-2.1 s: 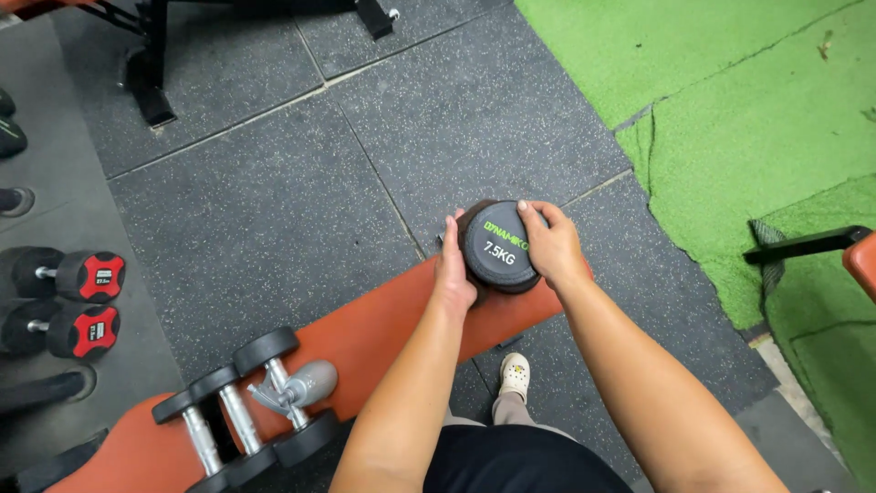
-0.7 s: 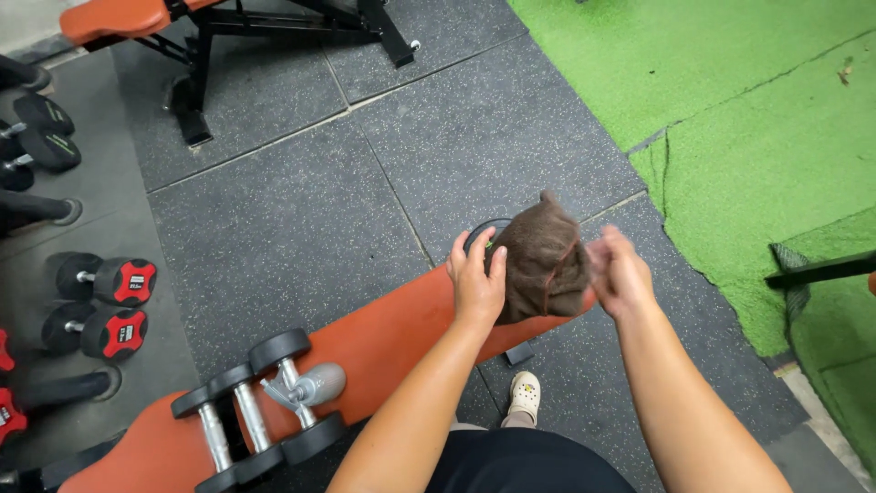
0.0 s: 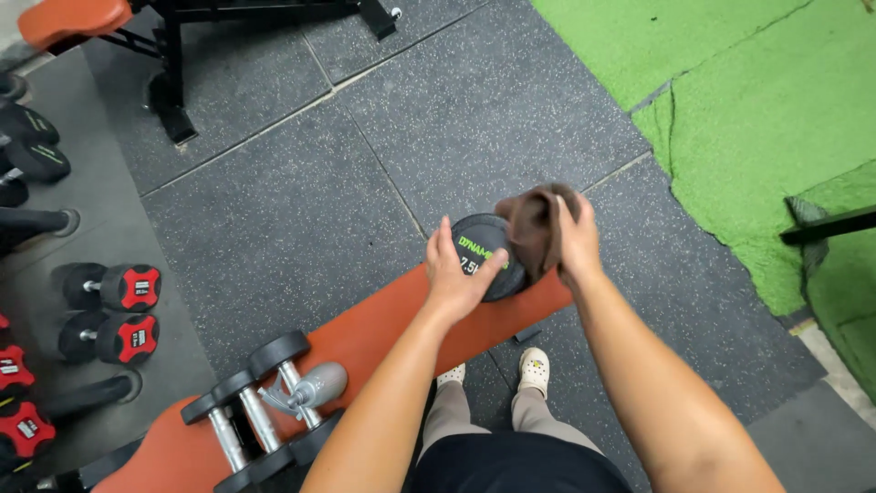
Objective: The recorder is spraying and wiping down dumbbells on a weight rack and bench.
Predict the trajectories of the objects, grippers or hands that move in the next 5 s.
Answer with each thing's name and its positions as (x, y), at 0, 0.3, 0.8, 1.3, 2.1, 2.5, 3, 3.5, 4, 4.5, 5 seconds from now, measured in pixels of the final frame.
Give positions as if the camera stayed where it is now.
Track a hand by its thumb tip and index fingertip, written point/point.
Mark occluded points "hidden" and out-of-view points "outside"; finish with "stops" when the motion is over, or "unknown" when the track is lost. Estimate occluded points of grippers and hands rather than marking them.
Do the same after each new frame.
black 7.5 kg dumbbell: (487, 256) (488, 254) (478, 262) (449, 287) (466, 324) (475, 355) outside outside outside outside outside
brown cloth: (537, 227) (506, 293) (552, 235) stops
left hand: (504, 258)/(439, 217) (500, 270)/(421, 217) (460, 286)/(396, 243) (405, 312)/(377, 304) (451, 334)/(431, 321) (482, 354)/(470, 349) outside/(410, 491) outside outside outside outside
right hand: (551, 199)/(544, 189) (501, 291)/(505, 269) (562, 252)/(560, 225) (487, 286)/(468, 256) (469, 337)/(467, 322) (481, 374)/(474, 361) outside/(419, 478) outside outside outside outside

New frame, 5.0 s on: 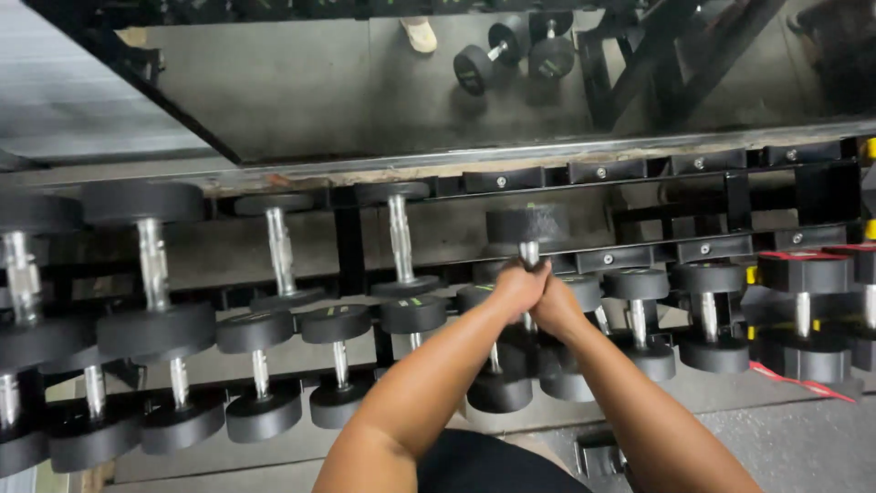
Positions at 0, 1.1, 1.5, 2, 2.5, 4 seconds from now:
black 7.5 kg dumbbell: (531, 281) (510, 261) (541, 250) hidden hidden hidden
left hand: (550, 264)/(530, 267) (531, 247)/(522, 268) (654, 317)/(640, 270) outside outside outside
right hand: (520, 298)/(526, 286) (510, 273)/(524, 267) (624, 329)/(640, 296) outside outside outside

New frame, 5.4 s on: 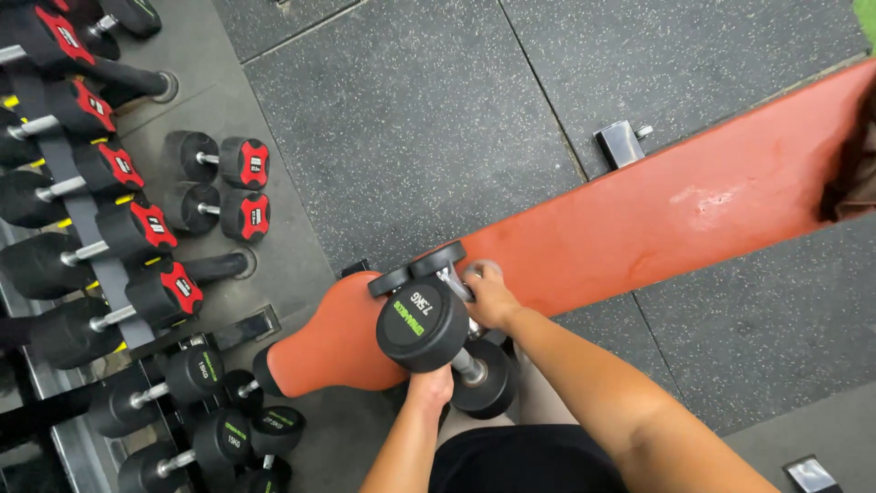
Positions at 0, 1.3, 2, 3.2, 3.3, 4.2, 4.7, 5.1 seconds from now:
black 7.5 kg dumbbell: (449, 351) (474, 409) (368, 353) (358, 341) (358, 336) (354, 340) (350, 378) (350, 378)
gray spray bottle: (475, 281) (467, 308) stops
left hand: (453, 329)/(445, 313) (495, 395)/(472, 367) (339, 343)/(347, 331) (345, 337)/(341, 326) (340, 331)/(339, 323) (342, 339)/(309, 317) (433, 373)/(411, 326) (627, 400)/(625, 344)
right hand: (459, 304)/(464, 281) (465, 373)/(455, 364) (368, 322)/(371, 310) (357, 326)/(384, 301) (360, 325)/(390, 300) (372, 332)/(413, 301) (439, 352)/(468, 320) (621, 377)/(664, 351)

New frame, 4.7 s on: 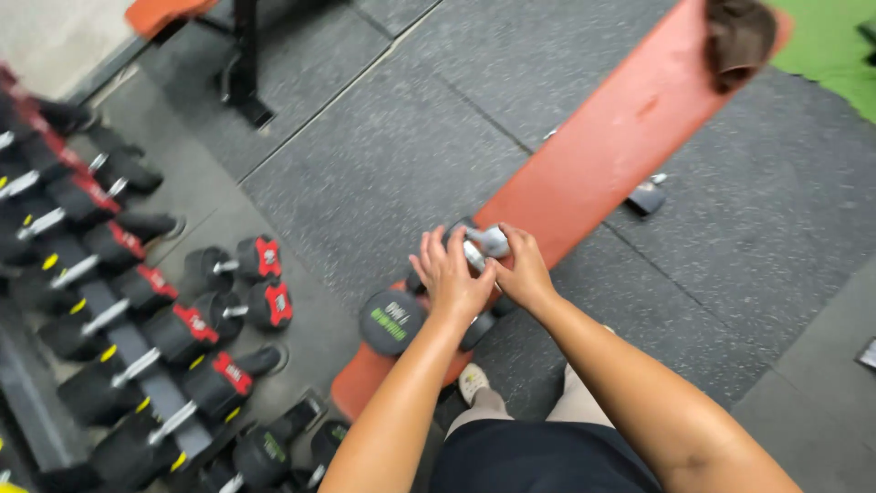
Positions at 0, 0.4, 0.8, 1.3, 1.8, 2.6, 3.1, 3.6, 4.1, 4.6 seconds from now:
brown cloth: (739, 40) (739, 40) (739, 40) outside (728, 9) (646, 113) (580, 202) (602, 238) (557, 272) (549, 365)
gray spray bottle: (491, 242) (491, 242) (491, 242) (491, 242) (491, 242) (491, 242) (503, 237) (534, 228) (518, 275) (535, 288)
left hand: (493, 265)/(460, 228) (660, 222)/(635, 177) (741, 150)/(718, 111) (761, 66)/(738, 38) (724, 83)/(682, 90) (590, 210)/(557, 253) (506, 229)/(484, 247) (555, 229)/(536, 238) (593, 253)/(531, 284) (535, 361)/(520, 360)
right hand: (490, 262)/(503, 224) (648, 221)/(669, 183) (727, 154)/(746, 109) (747, 49)/outside (726, 48)/(714, 8) (684, 118)/(653, 117) (592, 198)/(562, 180) (569, 244)/(514, 206) (523, 276)/(490, 230) (507, 267)/(478, 243)

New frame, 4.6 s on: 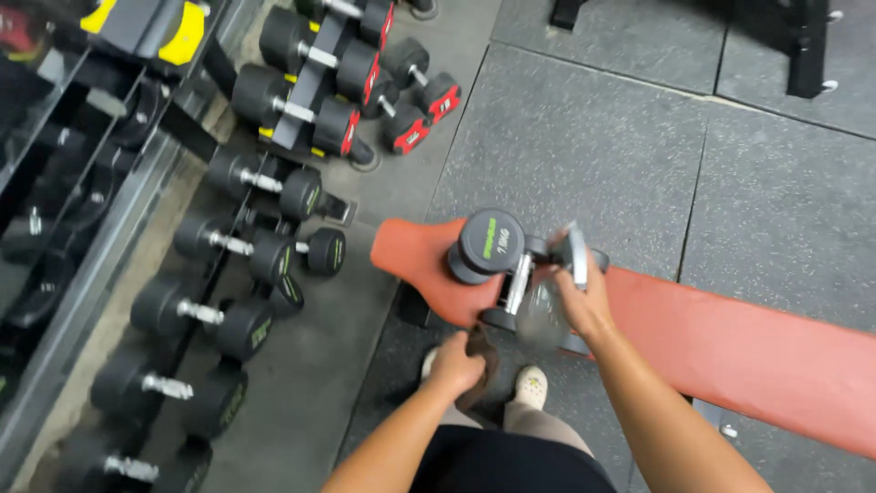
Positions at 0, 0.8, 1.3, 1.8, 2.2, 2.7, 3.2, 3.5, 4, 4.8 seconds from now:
black 7.5 kg dumbbell: (486, 246) (486, 246) (486, 246) (486, 246) (486, 246) (486, 246) (491, 258) (478, 247) (490, 245) (480, 228)
brown cloth: (479, 367) (434, 380) (441, 378) (562, 374) (579, 357) (619, 314) (507, 236) (501, 227) (519, 215) (481, 206)
gray spray bottle: (550, 299) (481, 333) (497, 338) (604, 321) (604, 292) stops
left hand: (477, 350)/(470, 339) (449, 370)/(466, 342) (460, 368)/(473, 341) (558, 372)/(564, 347) (564, 354)/(560, 325) (599, 326)/(601, 287) (466, 236)/(465, 235) (484, 208)/(488, 213) (490, 223)/(491, 219) (473, 217)/(481, 212)
right hand: (554, 269)/(561, 235) (470, 279)/(479, 282) (491, 298)/(501, 292) (603, 322)/(621, 309) (588, 323)/(599, 288) (610, 310)/(595, 294) (488, 254)/(520, 209) (511, 232)/(534, 217) (527, 244)/(547, 233) (488, 257)/(495, 228)

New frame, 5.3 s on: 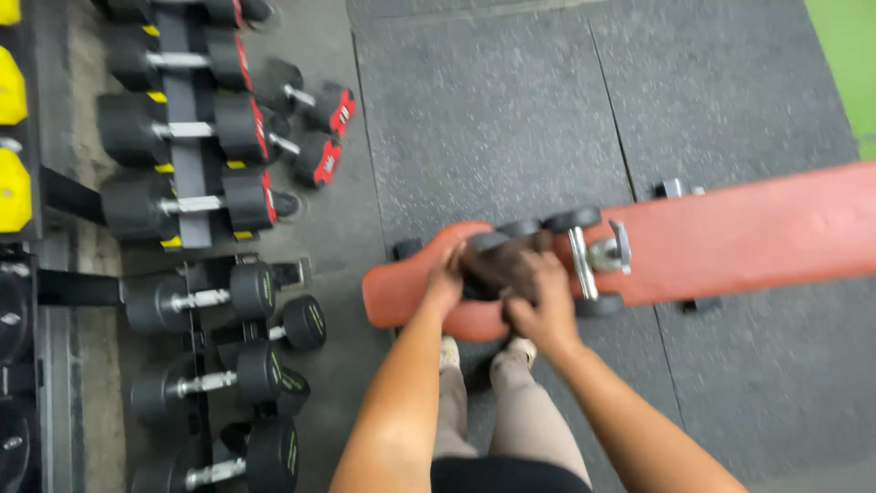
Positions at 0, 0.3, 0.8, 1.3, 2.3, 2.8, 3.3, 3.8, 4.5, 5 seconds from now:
black 7.5 kg dumbbell: (482, 267) (457, 286) (469, 267) (464, 295) (485, 261) (467, 278) (460, 250) (445, 260) (411, 254) (412, 249)
brown cloth: (506, 266) (458, 251) (506, 263) (505, 258) (534, 249) (472, 230) (508, 271) (441, 293) (449, 245) (434, 209)
left hand: (463, 244)/(471, 242) (441, 259)/(433, 253) (443, 247)/(443, 239) (434, 288)/(433, 278) (459, 241)/(451, 245) (453, 252)/(441, 253) (451, 231)/(468, 209) (470, 245)/(466, 229) (413, 265)/(389, 207) (413, 263)/(410, 202)
right hand: (510, 295)/(527, 254) (466, 258)/(474, 228) (518, 251)/(505, 249) (504, 263)/(506, 250) (543, 257)/(537, 244) (471, 232)/(476, 219) (516, 269)/(500, 267) (485, 286)/(456, 258) (444, 237)/(454, 240) (423, 206)/(439, 209)

